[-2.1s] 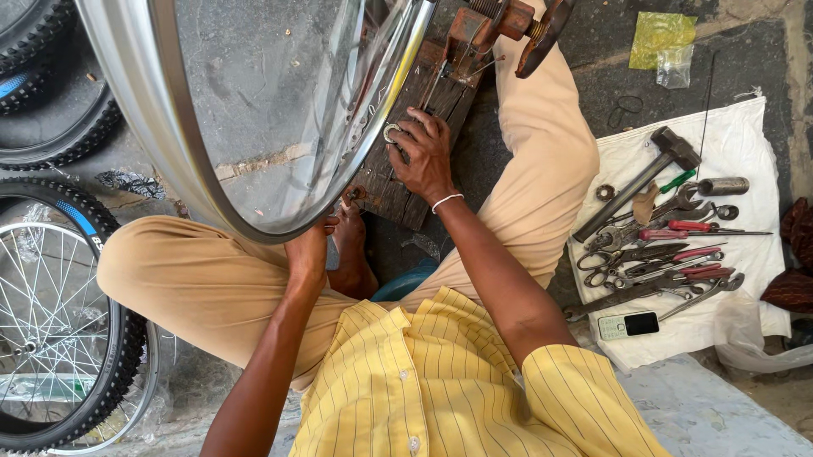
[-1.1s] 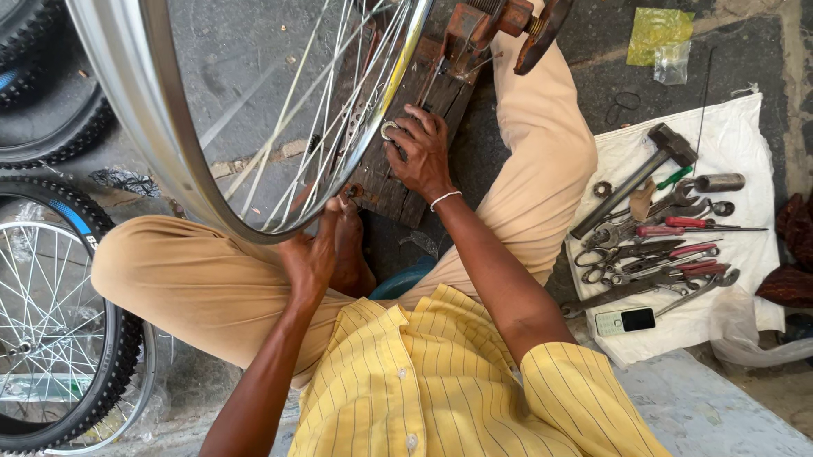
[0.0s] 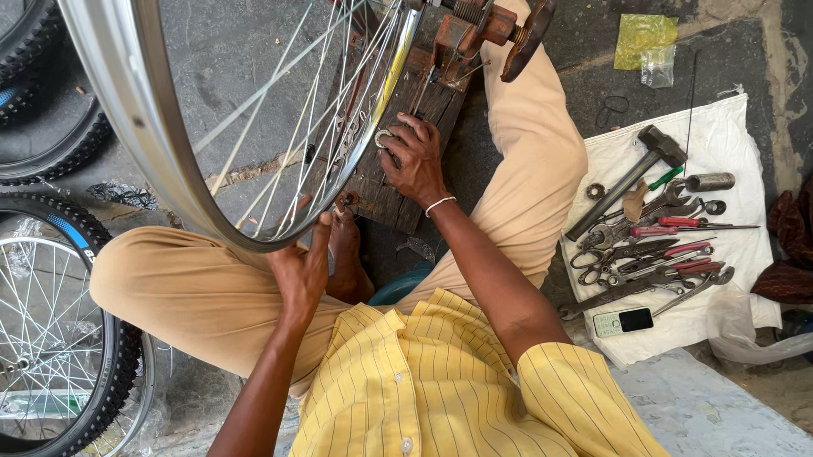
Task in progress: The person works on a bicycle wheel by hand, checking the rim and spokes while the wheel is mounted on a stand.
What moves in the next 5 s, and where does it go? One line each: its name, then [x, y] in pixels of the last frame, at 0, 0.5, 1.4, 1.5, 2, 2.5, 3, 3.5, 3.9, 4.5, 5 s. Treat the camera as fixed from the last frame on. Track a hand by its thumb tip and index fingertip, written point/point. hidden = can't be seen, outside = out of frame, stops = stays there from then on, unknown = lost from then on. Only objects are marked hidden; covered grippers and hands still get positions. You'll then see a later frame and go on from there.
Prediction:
silver spoked bicycle wheel: [248, 114] [314, 99] [320, 54] [329, 49] [348, 44] [318, 51] [342, 89] [332, 111] [330, 115] [320, 117] [310, 119]
small round metal spoke key: [382, 138] [332, 200] hidden hidden hidden hidden [406, 169] [388, 162] stops
left hand: [325, 216]/[309, 202] [313, 261]/[251, 227] [276, 288]/[215, 220] [280, 289]/[216, 223] [291, 280]/[213, 196] [275, 248]/[171, 149] [222, 222]/[257, 210] [301, 224]/[306, 218] [312, 223]/[321, 222] [339, 234]/[321, 213] [326, 244]/[310, 230]
right hand: [384, 152]/[384, 142] [341, 220]/[327, 200] [270, 241]/[208, 210] [271, 255]/[199, 206] [243, 225]/[265, 177] [254, 201]/[245, 136] [399, 189]/[405, 175] [385, 174]/[388, 164] stops

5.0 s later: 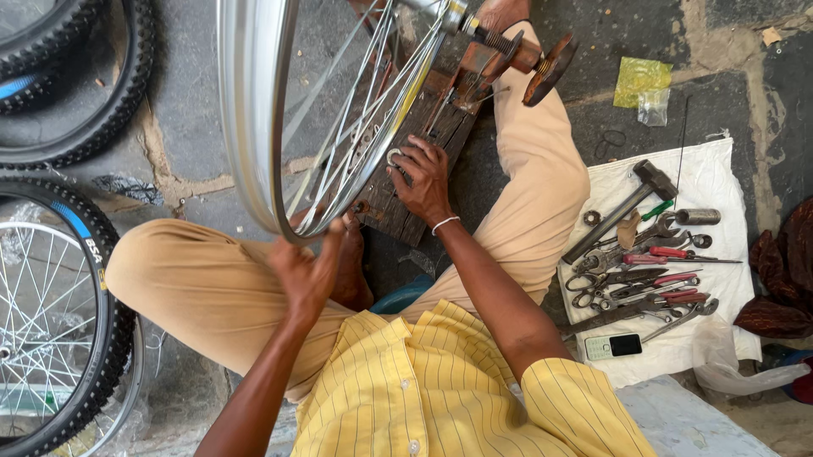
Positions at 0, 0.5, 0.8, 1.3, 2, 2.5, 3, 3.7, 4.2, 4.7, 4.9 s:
silver spoked bicycle wheel: [330, 102] [331, 102] [320, 107] [342, 95] [393, 36] [398, 52] [389, 39] [366, 103] [370, 120] stops
small round metal spoke key: [394, 157] [396, 154] [394, 156] [376, 175] hidden hidden hidden [472, 146] [433, 193] [439, 199] [444, 186]
left hand: [335, 222]/[320, 208] [307, 155]/[262, 124] [340, 222]/[328, 205] [304, 255]/[274, 227] [337, 225]/[300, 178] [344, 219]/[298, 164] [322, 231]/[292, 170] [238, 220]/[282, 203] [331, 240]/[324, 226] [361, 238]/[350, 232] [356, 241]/[342, 241]
right hand: [390, 167]/[394, 158] [394, 165]/[397, 157] [391, 167]/[394, 160] [375, 187]/[377, 172] [340, 203]/[272, 143] [306, 201]/[326, 144] [330, 196]/[321, 146] [467, 166]/[471, 155] [429, 197]/[434, 197] [435, 201]/[439, 200] [437, 190]/[445, 184]

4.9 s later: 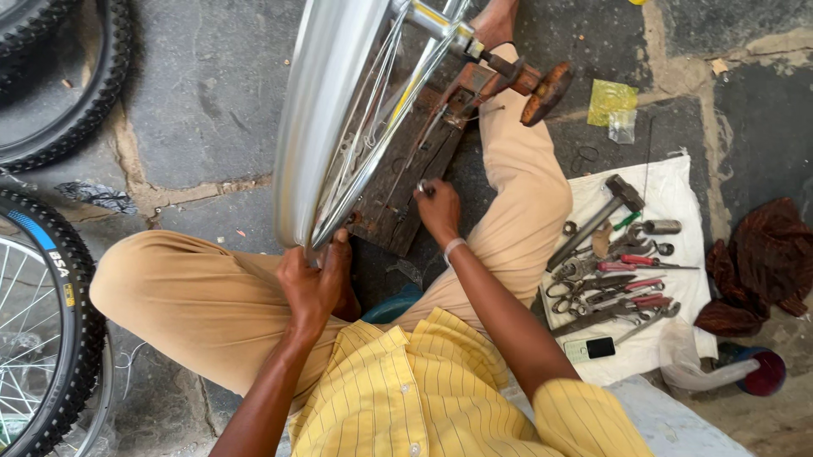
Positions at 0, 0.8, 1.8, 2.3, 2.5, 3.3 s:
silver spoked bicycle wheel: [366, 114] [402, 31] stops
small round metal spoke key: [423, 188] [425, 171] stops
rusty truing stand screw knob: [546, 93] [538, 120] [535, 107] [540, 110] [554, 90] [547, 107]
left hand: [341, 238]/[325, 238] outside outside outside outside outside
right hand: [416, 191]/[424, 185] [546, 75]/[539, 110] [542, 56]/[528, 74] [542, 57]/[528, 77] [549, 68]/[546, 69] [559, 61]/[548, 70]

